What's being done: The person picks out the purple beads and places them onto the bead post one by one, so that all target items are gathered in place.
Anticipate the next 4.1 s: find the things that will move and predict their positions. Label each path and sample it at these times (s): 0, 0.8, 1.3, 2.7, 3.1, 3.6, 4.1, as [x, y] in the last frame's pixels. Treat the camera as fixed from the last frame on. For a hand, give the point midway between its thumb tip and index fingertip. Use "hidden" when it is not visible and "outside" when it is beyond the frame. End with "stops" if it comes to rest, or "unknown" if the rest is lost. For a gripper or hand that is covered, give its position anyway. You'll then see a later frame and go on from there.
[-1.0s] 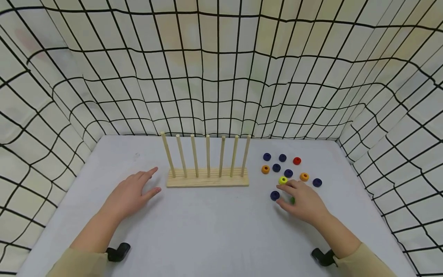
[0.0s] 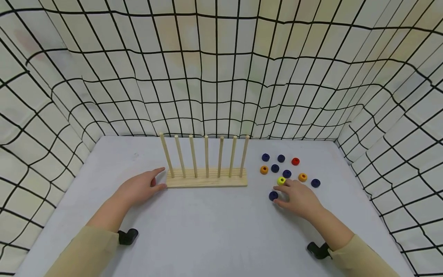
purple bead: [273, 195] [273, 195] [273, 195] [274, 187] [272, 183] [270, 176] [265, 169]
right hand: [265, 196] [265, 197] [265, 197] [265, 189] [263, 184] [262, 178] [257, 171]

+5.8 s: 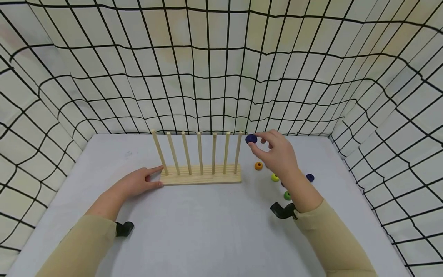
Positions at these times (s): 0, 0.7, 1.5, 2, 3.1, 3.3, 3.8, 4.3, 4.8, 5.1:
purple bead: [251, 139] [247, 132] [243, 131] [240, 133] [235, 171] stops
right hand: [242, 141] [239, 133] [234, 132] [231, 133] [233, 134] [233, 134] [237, 134] [245, 137] [257, 141] [264, 145]

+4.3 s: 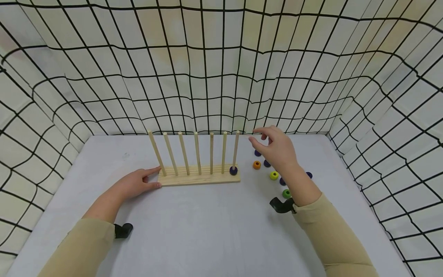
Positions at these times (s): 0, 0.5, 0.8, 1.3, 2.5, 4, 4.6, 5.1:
right hand: [243, 136] [254, 141] [262, 144] [270, 151] [294, 170] [299, 177] [299, 176] [297, 172]

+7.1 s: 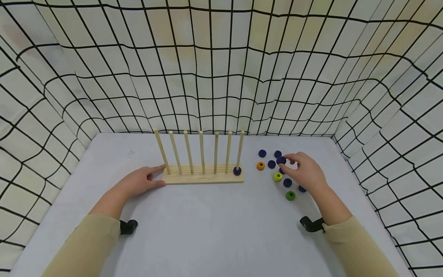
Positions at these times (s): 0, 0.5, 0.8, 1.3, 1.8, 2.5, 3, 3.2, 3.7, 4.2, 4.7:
purple bead: [281, 160] [274, 156] [270, 152] [262, 146] [259, 141] [252, 132] [248, 131] [246, 131] [245, 130] [243, 133] [242, 135]
right hand: [273, 162] [265, 158] [260, 153] [252, 147] [250, 142] [243, 134] [239, 132] [238, 132] [235, 132] [233, 134] unknown

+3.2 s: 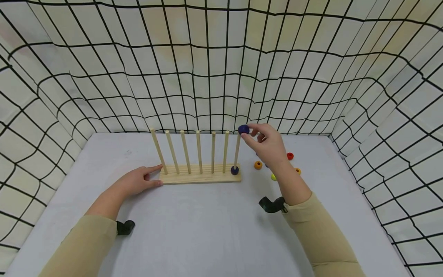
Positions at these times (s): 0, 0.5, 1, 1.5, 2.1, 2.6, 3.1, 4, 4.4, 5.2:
purple bead: [244, 130] [242, 130] [240, 132] [240, 134] [239, 136] [235, 166] stops

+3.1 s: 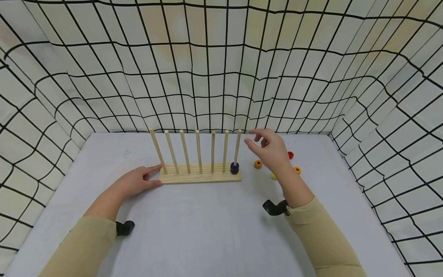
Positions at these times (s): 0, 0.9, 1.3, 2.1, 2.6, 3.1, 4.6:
right hand: [238, 137] [254, 146] [262, 154] [281, 170] [289, 179] [292, 186] [289, 180]

